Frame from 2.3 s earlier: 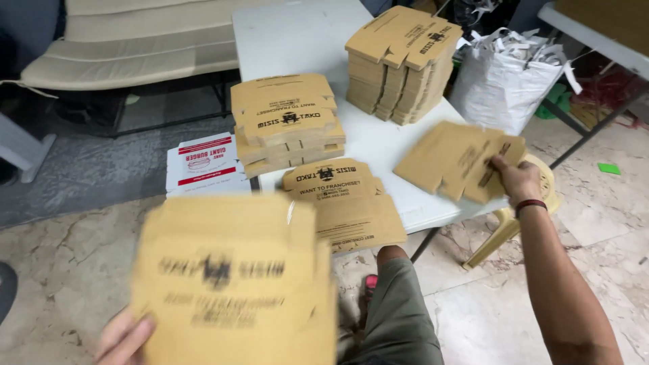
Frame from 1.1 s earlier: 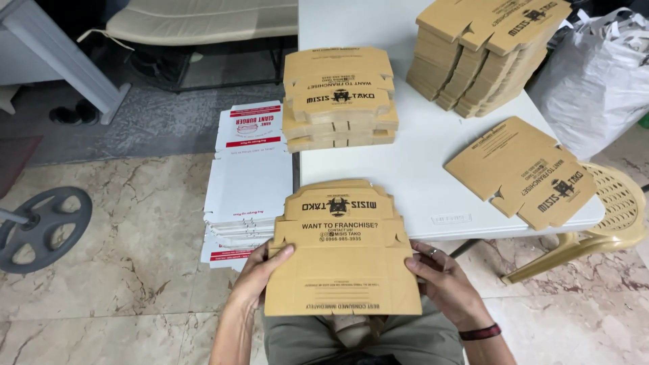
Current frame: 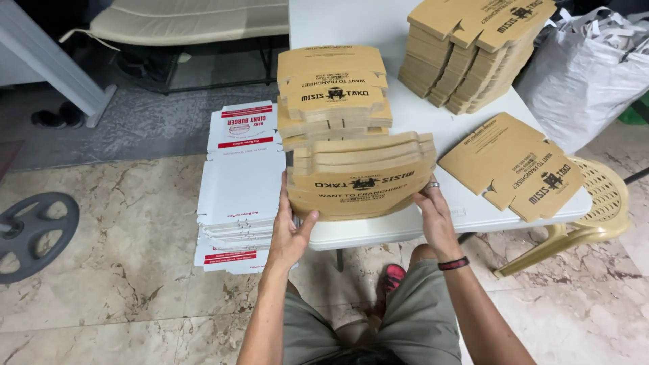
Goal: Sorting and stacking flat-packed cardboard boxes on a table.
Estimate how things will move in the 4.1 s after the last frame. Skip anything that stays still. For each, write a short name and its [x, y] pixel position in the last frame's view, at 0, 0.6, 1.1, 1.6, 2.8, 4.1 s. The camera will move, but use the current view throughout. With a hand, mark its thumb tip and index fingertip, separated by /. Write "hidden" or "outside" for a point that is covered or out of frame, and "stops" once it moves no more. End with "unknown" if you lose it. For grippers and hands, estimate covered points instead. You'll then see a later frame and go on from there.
bundle of brown flat boxes: [360, 180] [349, 62] [333, 72] [335, 83] [335, 83] [326, 65]
criss-crossed stack of brown flat boxes: [334, 93] [334, 93] [334, 93] [334, 93] [334, 93] [316, 30]
left hand: [322, 215]/[287, 174] [301, 106]/[284, 90] [294, 75]/[283, 84] [331, 6]/[313, 38] outside/[287, 23] [270, 76]/[279, 83]
right hand: [417, 189]/[425, 162] [412, 79]/[412, 65] [388, 69]/[390, 84] [354, 144]/[349, 138] [388, 133]/[391, 151] [372, 53]/[362, 55]

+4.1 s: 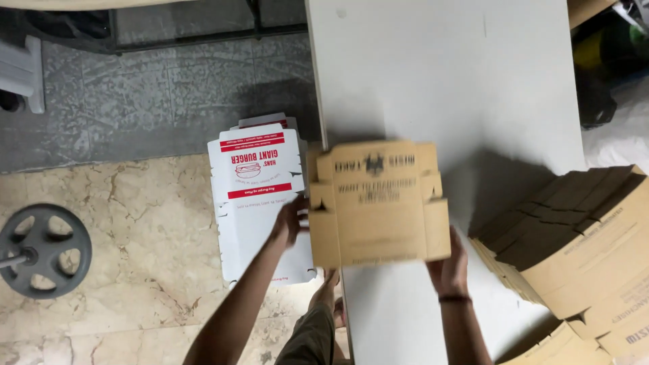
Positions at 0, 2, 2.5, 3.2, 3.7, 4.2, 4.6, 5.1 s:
criss-crossed stack of brown flat boxes: [378, 206] [344, 22] outside stops
thick bundle of brown flat boxes: hidden hidden hidden [572, 242] [593, 247] [603, 252] [609, 242] [619, 258]
left hand: [301, 192]/[313, 202] [252, 21]/[267, 28] [336, 249]/[337, 233] [557, 232]/[526, 186] [576, 248]/[543, 208] [576, 244]/[537, 197] [594, 251]/[546, 198] [568, 224]/[536, 178]
right hand: [446, 226]/[432, 219] [430, 17]/[418, 20] [355, 267]/[354, 242] [610, 258]/[603, 272] [628, 268]/[634, 280] [642, 277]/[642, 291] [630, 267]/[647, 279] outside

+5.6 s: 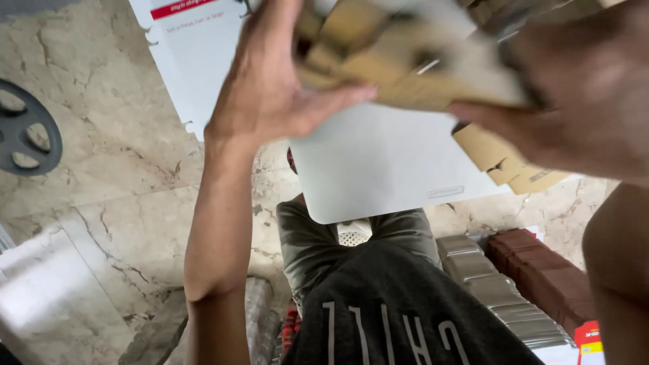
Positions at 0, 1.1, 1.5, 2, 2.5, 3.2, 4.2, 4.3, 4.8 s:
thick bundle of brown flat boxes: [406, 56] [374, 170] [381, 160] [378, 160] [363, 194] [351, 203] [357, 212] [359, 212] [351, 261]
left hand: [373, 91]/outside [334, 180]/[307, 148] [334, 179]/[317, 150] [331, 172]/[318, 151] [331, 185]/[321, 163] [329, 218]/[329, 202] [264, 192]/[220, 152] [262, 194]/[234, 159] [328, 274]/[325, 253]
right hand: [451, 104]/[533, 67] [404, 182]/[447, 113] [498, 190]/[485, 170] [463, 248]/[453, 225] [339, 210]/[306, 161] [340, 203]/[302, 160] [337, 218]/[368, 196] [343, 223]/[367, 196] [373, 259]/[390, 245]

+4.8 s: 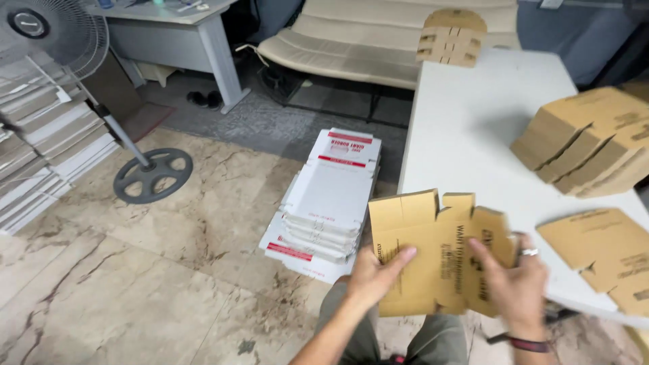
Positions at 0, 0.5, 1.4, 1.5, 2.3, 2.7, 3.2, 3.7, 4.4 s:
thick bundle of brown flat boxes: [441, 253] [369, 334] [373, 339] [373, 341] [364, 341] [365, 351] [362, 328] [345, 332] [345, 325]
left hand: [413, 251]/[410, 245] [357, 307]/[344, 305] [346, 276]/[341, 298] [346, 280]/[340, 301] [340, 272]/[326, 294] [333, 279]/[323, 305] [313, 266]/[307, 291] [285, 276]/[283, 304] [281, 275]/[279, 299]
right hand: [474, 243]/[497, 234] [384, 284]/[390, 265] [355, 311]/[373, 301] [357, 314]/[376, 302] [348, 306]/[363, 308] [457, 294]/[414, 297] [406, 332]/[400, 328] [386, 339]/[377, 332] [380, 329]/[372, 310]

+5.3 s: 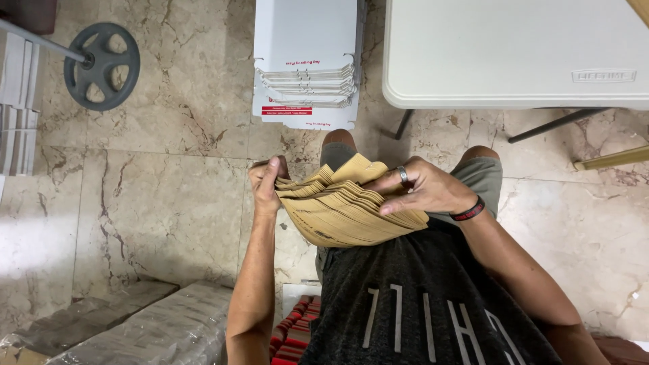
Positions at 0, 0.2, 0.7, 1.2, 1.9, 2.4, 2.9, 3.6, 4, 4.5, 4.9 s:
right hand: [381, 211]/[363, 190] [381, 211]/[363, 195] [380, 219]/[362, 193] [380, 205]/[360, 183] [380, 222]/[362, 185] [378, 201]/[358, 170] [373, 224]/[358, 187] [381, 197]/[363, 164] [371, 225]/[355, 175] [371, 220]/[357, 174] [369, 204]/[359, 169]

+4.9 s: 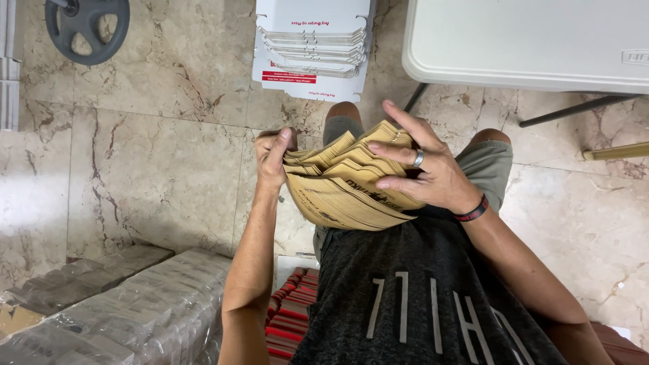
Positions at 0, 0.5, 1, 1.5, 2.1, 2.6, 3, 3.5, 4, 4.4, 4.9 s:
left hand: [287, 135]/[290, 161] [287, 135]/[291, 160] [291, 132]/[291, 158] [291, 132]/[276, 160] [291, 130]/[274, 158] [293, 129]/[280, 158] stops
right hand: [378, 186]/[371, 149] [376, 202]/[368, 152] [387, 170]/[360, 153] [376, 202]/[359, 154] [375, 197]/[361, 154] [377, 200]/[354, 156] [371, 206]/[354, 156] [380, 164]/[352, 158] [369, 212]/[351, 161] [368, 197]/[354, 160] [363, 214]/[349, 159]

